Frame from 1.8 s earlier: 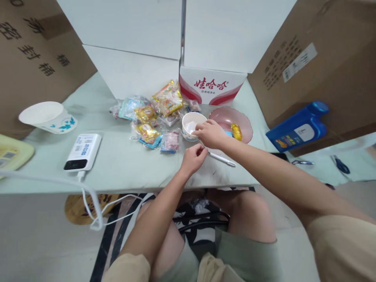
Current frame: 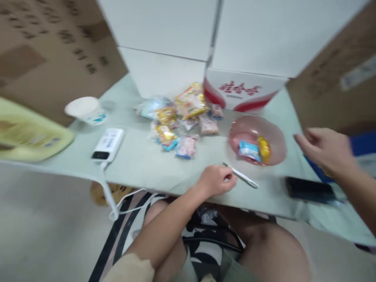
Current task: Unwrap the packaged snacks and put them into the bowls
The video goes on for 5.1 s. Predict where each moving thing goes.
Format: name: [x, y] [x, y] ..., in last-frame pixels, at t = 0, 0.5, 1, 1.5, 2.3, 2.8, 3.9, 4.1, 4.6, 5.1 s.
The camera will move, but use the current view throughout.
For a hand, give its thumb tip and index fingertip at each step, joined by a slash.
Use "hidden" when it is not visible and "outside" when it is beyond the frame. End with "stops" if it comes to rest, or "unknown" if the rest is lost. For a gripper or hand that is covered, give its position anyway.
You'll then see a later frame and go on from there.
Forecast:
white paper cup with blue pattern: [87, 111] [87, 111] [96, 107] [254, 162] [211, 143] stops
white pen-shaped knife: [242, 176] [242, 176] [242, 176] [242, 176] [242, 176] [242, 176] [242, 176] [242, 176] [229, 171] [222, 174]
clear plastic wrap: [187, 146] [187, 146] [187, 146] [187, 146] [189, 152] [185, 153] [212, 171] [201, 163] [194, 158] [209, 167]
red snack packet: [187, 146] hidden hidden hidden [188, 151] [185, 151] [211, 164] [198, 157] [192, 155] [211, 160]
left hand: [232, 178]/[226, 182] [213, 190]/[208, 193] [208, 189]/[207, 191] [193, 149]/[190, 139] [184, 154]/[186, 149] [185, 160]/[182, 150] [214, 177]/[205, 155] [210, 170]/[201, 156] [201, 166]/[185, 146] [212, 179]/[207, 157]

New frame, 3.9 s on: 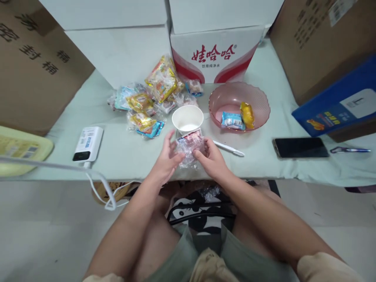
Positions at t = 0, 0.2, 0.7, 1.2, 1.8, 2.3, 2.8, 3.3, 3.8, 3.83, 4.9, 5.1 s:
white pen-shaped knife: [229, 148] [229, 148] [213, 145] [200, 148] [212, 147] [221, 147] stops
clear plastic wrap: [190, 147] [178, 142] [170, 139] [187, 144] [182, 144] [181, 151] [197, 154] [195, 155] [196, 174] [196, 174] [202, 178] [203, 175]
red snack packet: [191, 142] [177, 138] [169, 137] [189, 138] [182, 142] [181, 148] [197, 152] [196, 152] [198, 149] [198, 149] [208, 154] [209, 154]
dark blue snack packet: hidden hidden hidden hidden hidden hidden [203, 161] [200, 160] [206, 149] [206, 149] [205, 145] [205, 146]
left hand: [190, 153]/[182, 134] [185, 146]/[179, 136] [177, 145]/[159, 129] [192, 156]/[184, 134] [183, 149]/[173, 139] [169, 142]/[170, 142] [176, 150]/[176, 142] [182, 156]/[184, 157] [191, 155]/[192, 152] [191, 153]/[191, 152] [193, 138]/[196, 147] [192, 144]/[190, 151]
right hand: [192, 150]/[194, 141] [199, 150]/[200, 141] [218, 152]/[217, 156] [200, 155]/[197, 165] [217, 150]/[217, 145] [192, 166]/[184, 156] [227, 149]/[216, 148] [212, 166]/[209, 168] [216, 155]/[214, 154] [216, 154]/[214, 154] [202, 158]/[209, 139] [205, 158]/[207, 138]

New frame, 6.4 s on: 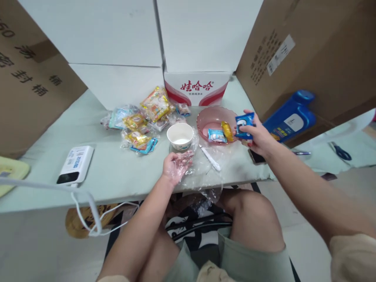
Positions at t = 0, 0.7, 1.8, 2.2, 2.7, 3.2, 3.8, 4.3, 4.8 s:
clear plastic wrap: [201, 171] [201, 170] [201, 171] [199, 168] [197, 170] [196, 169] [196, 169] [193, 170] [180, 175]
red snack packet: [249, 140] hidden [203, 130] [205, 129] [204, 132] stops
dark blue snack packet: [244, 125] hidden [220, 141] stops
left hand: [179, 156]/[178, 158] [180, 156]/[179, 158] [180, 156]/[178, 159] [179, 155]/[175, 158] [177, 154]/[176, 156] [177, 153]/[176, 154] [178, 154]/[176, 156] [175, 155]/[174, 158] [157, 162]/[154, 162]
right hand: [238, 128]/[239, 115] [222, 131]/[213, 117] [207, 138]/[198, 128] [208, 129]/[204, 126] [213, 128]/[212, 133] [210, 135]/[204, 131] [212, 138]/[212, 140] [216, 138]/[216, 142] [202, 207]/[187, 186]

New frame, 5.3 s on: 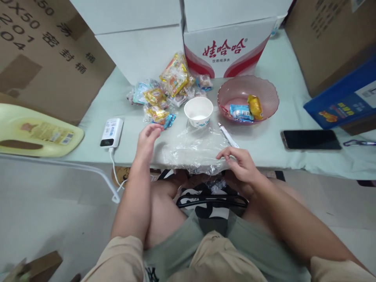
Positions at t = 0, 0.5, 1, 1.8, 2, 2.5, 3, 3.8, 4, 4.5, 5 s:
clear plastic wrap: [191, 149] [198, 147] [207, 147] [208, 147] [203, 147] [197, 143] [198, 143] [191, 142] [191, 145] [195, 159] [197, 143]
left hand: [166, 132]/[164, 129] [167, 125]/[163, 126] [197, 167]/[204, 162] [190, 161]/[186, 144] [178, 140]/[176, 142] [170, 137]/[168, 139] [171, 137]/[170, 139] [167, 137]/[165, 135] [170, 140]/[169, 131] [182, 146]/[183, 134] [188, 133]/[189, 129]
right hand: [224, 161]/[225, 165] [233, 146]/[237, 147] [237, 135]/[242, 136] [236, 133]/[240, 135] [236, 131]/[239, 134] [233, 135]/[235, 134] [229, 143]/[231, 129] [218, 147]/[208, 145] [209, 159]/[203, 156] [205, 161]/[202, 144] [202, 136]/[207, 136]

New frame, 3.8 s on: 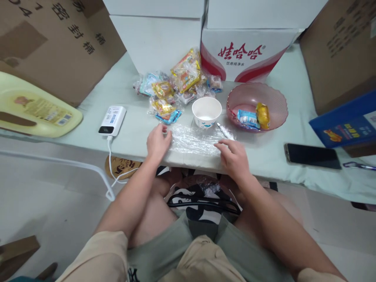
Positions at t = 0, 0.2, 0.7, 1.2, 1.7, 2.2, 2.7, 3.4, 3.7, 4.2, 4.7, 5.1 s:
clear plastic wrap: [195, 142] [193, 144] [198, 160] [201, 144] [206, 144] [206, 146] [205, 144] [197, 144] [200, 144] [203, 145] [201, 147] [203, 142]
left hand: [170, 132]/[169, 130] [173, 136]/[173, 127] [185, 144]/[188, 132] [195, 132]/[195, 127] [200, 137]/[200, 133] [195, 130]/[195, 135] [197, 138]/[199, 132] [187, 126]/[189, 120] [192, 128]/[195, 129] [195, 139]/[197, 133] [190, 134]/[194, 131] [194, 144]/[193, 130]
right hand: [222, 151]/[212, 146] [211, 161]/[204, 157] [208, 163]/[206, 145] [208, 137]/[212, 138] [214, 140]/[212, 136] [220, 142]/[217, 137] [218, 135]/[218, 137] [208, 140]/[210, 141] [207, 142]/[209, 138] [212, 139]/[211, 138] [220, 148]/[214, 135] [211, 147]/[220, 125]

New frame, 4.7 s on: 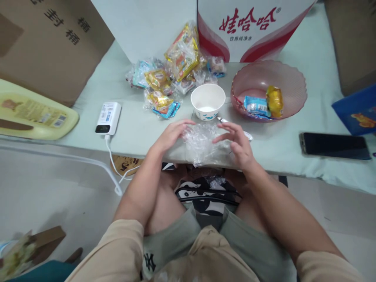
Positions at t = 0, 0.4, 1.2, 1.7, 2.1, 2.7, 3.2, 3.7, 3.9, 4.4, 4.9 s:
clear plastic wrap: [203, 143] [204, 138] [204, 138] [207, 137] [207, 142] [210, 137] [206, 132] [202, 129] [216, 97] hidden hidden
left hand: [189, 129]/[194, 125] [194, 141]/[193, 125] [196, 126]/[196, 128] [192, 126]/[190, 123] [191, 127]/[193, 134] [206, 138]/[206, 126] [206, 133]/[205, 126] [195, 116]/[196, 116] [182, 109]/[185, 114] [189, 111]/[189, 120] [218, 160]/[212, 157]
right hand: [223, 144]/[216, 129] [214, 142]/[222, 117] [212, 134]/[220, 136] [226, 133]/[223, 126] [232, 127]/[220, 128] [213, 140]/[211, 139] [213, 137]/[216, 121] [204, 131]/[208, 127] [216, 103]/[219, 103] [188, 101]/[196, 98] [156, 114]/[153, 103]

